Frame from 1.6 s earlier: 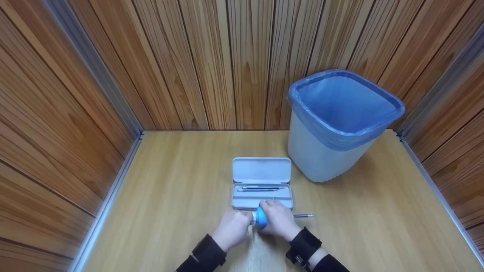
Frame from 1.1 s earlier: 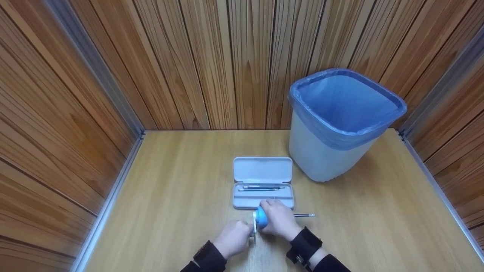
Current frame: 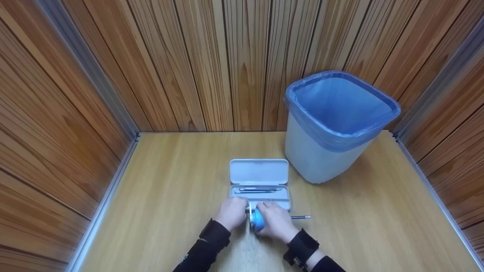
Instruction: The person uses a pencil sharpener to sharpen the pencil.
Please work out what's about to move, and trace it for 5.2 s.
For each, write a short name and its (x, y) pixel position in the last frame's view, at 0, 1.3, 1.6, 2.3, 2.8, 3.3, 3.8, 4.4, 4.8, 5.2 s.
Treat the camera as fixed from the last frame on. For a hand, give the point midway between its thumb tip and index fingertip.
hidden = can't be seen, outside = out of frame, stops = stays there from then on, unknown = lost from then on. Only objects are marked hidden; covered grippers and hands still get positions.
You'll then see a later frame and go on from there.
left hand: (248, 209) (247, 227) (247, 215) (250, 221) (249, 239) (247, 225) (248, 210) (250, 231) (249, 236) (247, 221)

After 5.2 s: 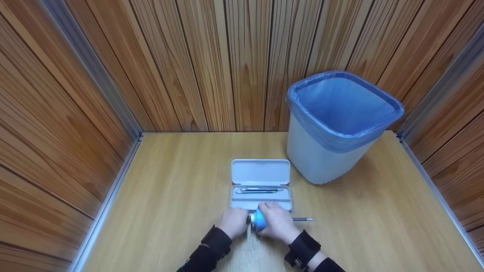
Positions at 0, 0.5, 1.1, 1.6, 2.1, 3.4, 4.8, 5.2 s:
left hand: (249, 222) (250, 210) (250, 235) (248, 237) (248, 212) (248, 239) (251, 222) (251, 232)

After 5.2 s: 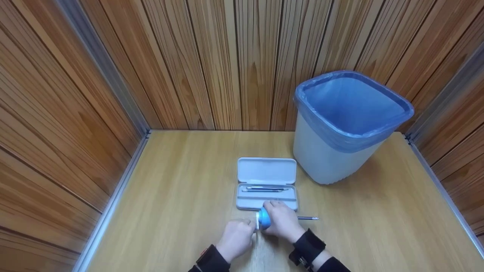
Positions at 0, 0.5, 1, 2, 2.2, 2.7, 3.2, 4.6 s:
left hand: (256, 230) (253, 234) (253, 213) (255, 227) (255, 234) (254, 235) (254, 229) (255, 230)

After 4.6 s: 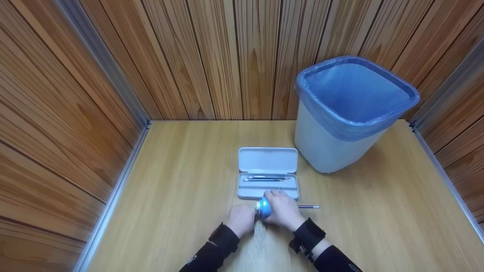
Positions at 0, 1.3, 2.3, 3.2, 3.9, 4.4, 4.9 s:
blue hand-crank pencil sharpener: (266, 207) (266, 207) (276, 207) stops
left hand: (257, 219) (255, 222) (280, 208) stops
right hand: (268, 208) (268, 209) (295, 205) (299, 210) (303, 212) stops

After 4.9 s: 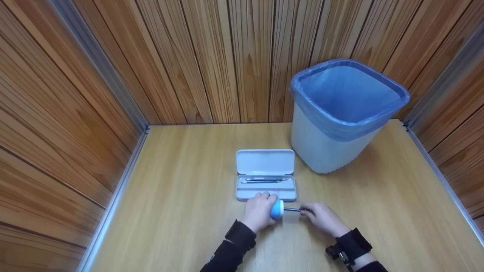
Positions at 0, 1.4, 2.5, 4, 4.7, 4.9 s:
dark navy pencil: (299, 210) (265, 179) stops
teal pencil: (262, 182) (262, 182) (264, 182) (285, 195) (304, 207) (302, 206)
left hand: (280, 211) (279, 211) (280, 208) (285, 194) (282, 206) (281, 207)
right hand: (304, 213) (280, 185) (283, 184) (291, 194) (316, 209) (312, 208)

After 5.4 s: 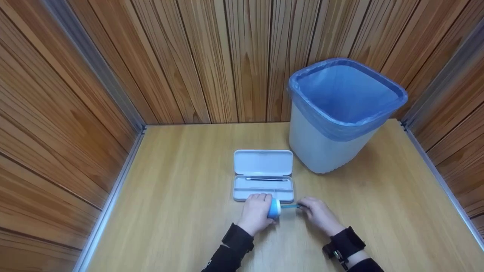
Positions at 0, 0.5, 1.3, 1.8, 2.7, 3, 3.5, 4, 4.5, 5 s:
blue hand-crank pencil sharpener: (272, 208) (272, 208) (274, 208) (269, 205) (261, 208) stops
left hand: (277, 211) (276, 211) (277, 211) (275, 197) (254, 199) (255, 211) (255, 226) (252, 198) (252, 195) (254, 219)
right hand: (302, 207) (297, 207) (294, 208) (292, 205) (262, 208) stops

